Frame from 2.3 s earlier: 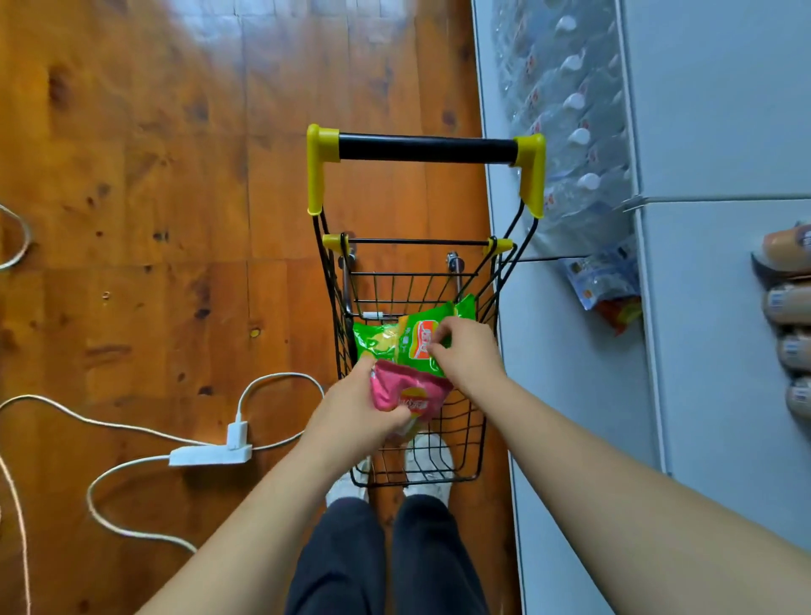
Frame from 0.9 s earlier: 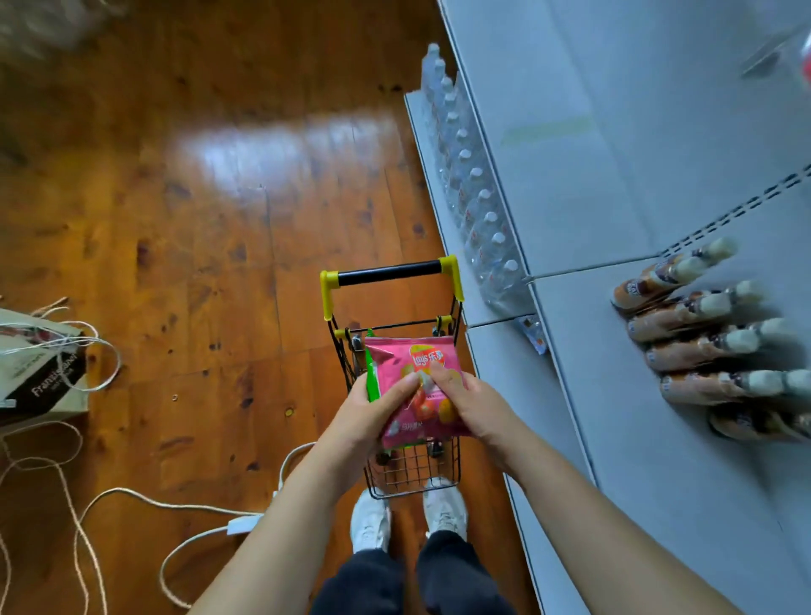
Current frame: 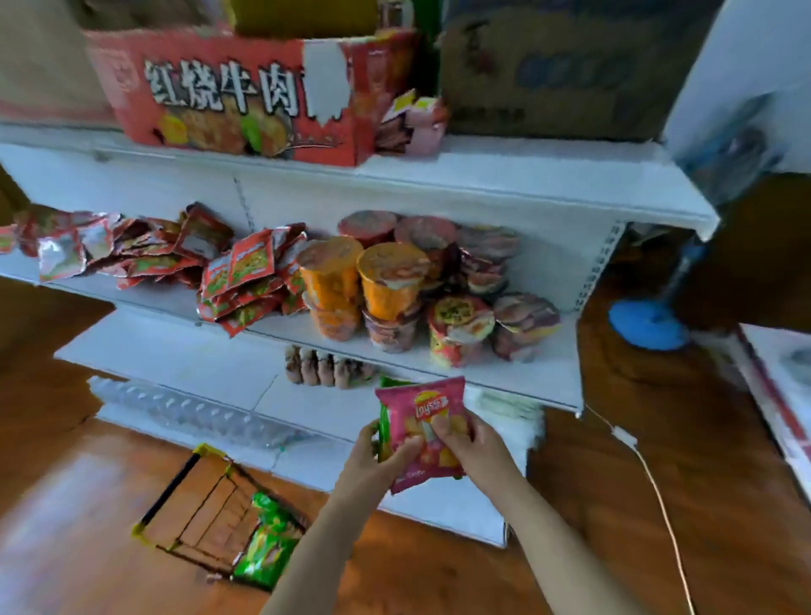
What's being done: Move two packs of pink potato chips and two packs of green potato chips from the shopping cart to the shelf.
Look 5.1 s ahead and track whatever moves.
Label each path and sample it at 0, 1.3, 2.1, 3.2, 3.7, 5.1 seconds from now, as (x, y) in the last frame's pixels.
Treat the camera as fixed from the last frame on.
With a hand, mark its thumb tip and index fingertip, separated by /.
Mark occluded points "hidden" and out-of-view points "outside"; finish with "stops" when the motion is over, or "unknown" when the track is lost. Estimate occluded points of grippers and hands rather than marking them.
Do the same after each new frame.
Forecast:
pink and green chip packs: (423, 429) outside outside outside outside hidden
left hand: (425, 444)/(404, 427) outside outside outside outside outside
right hand: (429, 416)/(432, 414) outside outside outside outside outside

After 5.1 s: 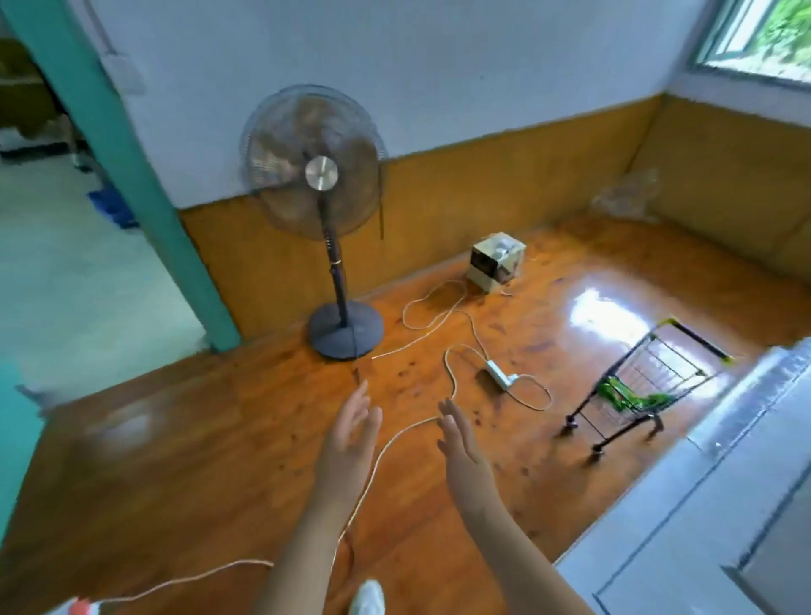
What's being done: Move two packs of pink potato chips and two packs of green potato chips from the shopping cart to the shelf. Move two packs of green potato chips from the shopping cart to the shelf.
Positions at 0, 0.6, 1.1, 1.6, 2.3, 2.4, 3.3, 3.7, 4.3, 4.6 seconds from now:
pair of green chip packs: (630, 397) (630, 397) (630, 397) (630, 397) (626, 395) (627, 394) (645, 392) (641, 383) (741, 300) (781, 255)

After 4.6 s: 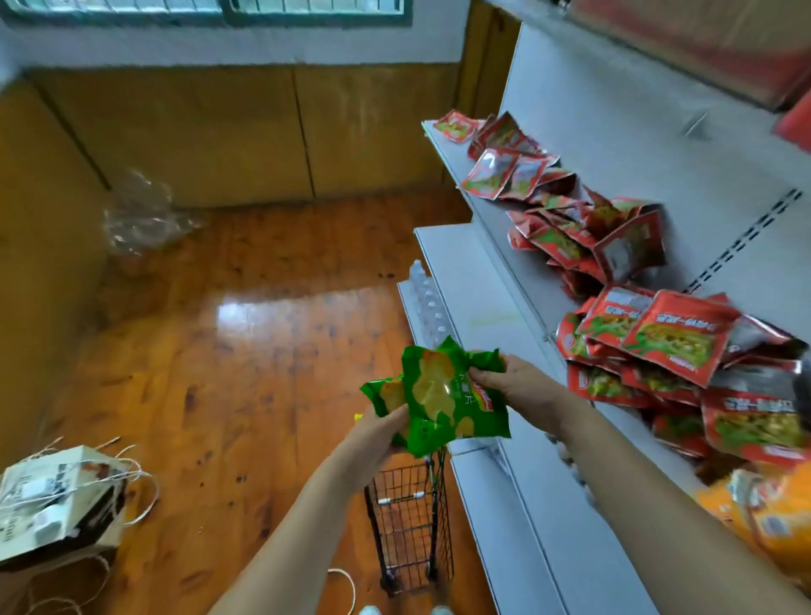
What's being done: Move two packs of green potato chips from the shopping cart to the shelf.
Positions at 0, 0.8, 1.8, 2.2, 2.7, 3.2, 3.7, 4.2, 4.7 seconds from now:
pair of green chip packs: (444, 397) (489, 322) hidden hidden hidden hidden hidden hidden hidden
left hand: (415, 409)/(420, 410) (495, 319)/(494, 320) unknown
right hand: (466, 374)/(456, 367) (578, 283)/(620, 285) unknown

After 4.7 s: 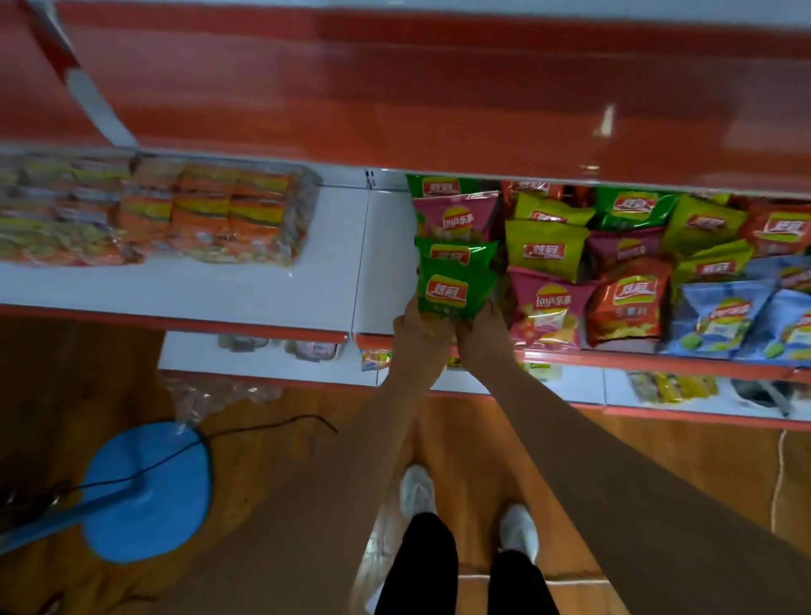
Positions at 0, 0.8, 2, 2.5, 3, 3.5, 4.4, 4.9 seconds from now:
pair of green chip packs: (452, 281) (448, 279) (465, 297) (465, 297) (465, 297) hidden hidden hidden
left hand: (453, 301)/(437, 296) (459, 294)/(405, 261) (524, 372)/(533, 315) (601, 366)/(606, 294) outside unknown
right hand: (464, 317)/(467, 300) (459, 289)/(496, 261) (531, 363)/(550, 314) (712, 369)/(703, 319) outside unknown

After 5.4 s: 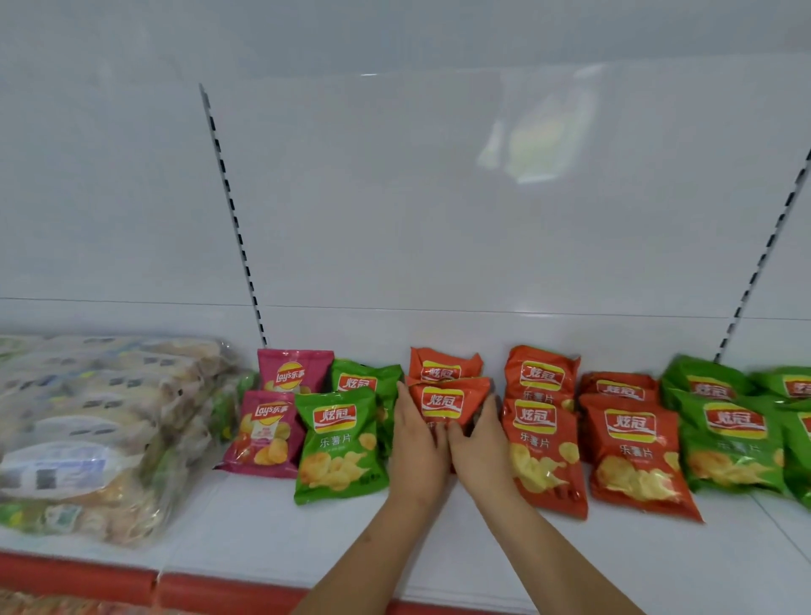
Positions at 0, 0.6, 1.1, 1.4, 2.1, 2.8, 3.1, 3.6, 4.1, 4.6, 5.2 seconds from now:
green chip pack: (338, 445) (342, 434) (361, 420) (361, 431) (349, 432) (349, 432) (349, 432) (349, 432) hidden hidden hidden
red chip pack: (542, 453) (542, 453) (542, 453) (542, 453) (539, 448) (531, 426) (532, 427) (532, 427) hidden hidden hidden
left hand: (444, 417)/(399, 377) (332, 445)/(299, 412) (342, 446)/(331, 410) (321, 430)/(320, 400) (527, 463)/(513, 453) (532, 458)/(509, 413) (576, 460)/(562, 414) outside outside outside outside
right hand: (447, 417)/(485, 386) (358, 442)/(363, 418) (368, 450)/(361, 430) (370, 440)/(376, 405) (567, 461)/(579, 464) (564, 449)/(576, 432) (613, 450)/(624, 431) outside outside outside outside

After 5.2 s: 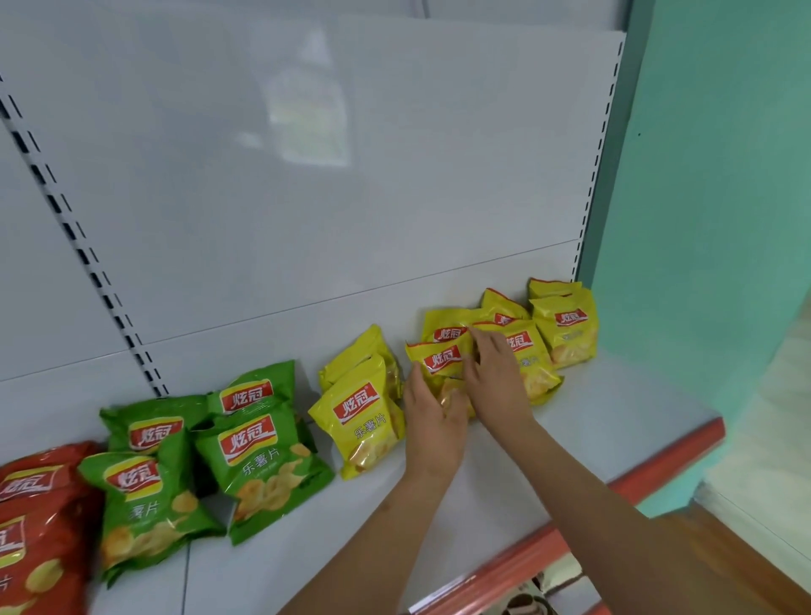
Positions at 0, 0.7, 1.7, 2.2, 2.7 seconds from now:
yellow chip pack: (449, 372) (454, 379) (446, 397) (445, 394) (434, 370)
yellow chip pack: (525, 359) (525, 359) (516, 369) (515, 351) (506, 350)
left hand: (455, 387)/(418, 359) (458, 395)/(411, 348) (462, 422)/(426, 369) (474, 429)/(449, 370) (455, 403)/(464, 352)
right hand: (467, 353)/(471, 331) (432, 316)/(431, 326) (489, 390)/(535, 344) (482, 355)/(525, 329) (494, 351)/(512, 341)

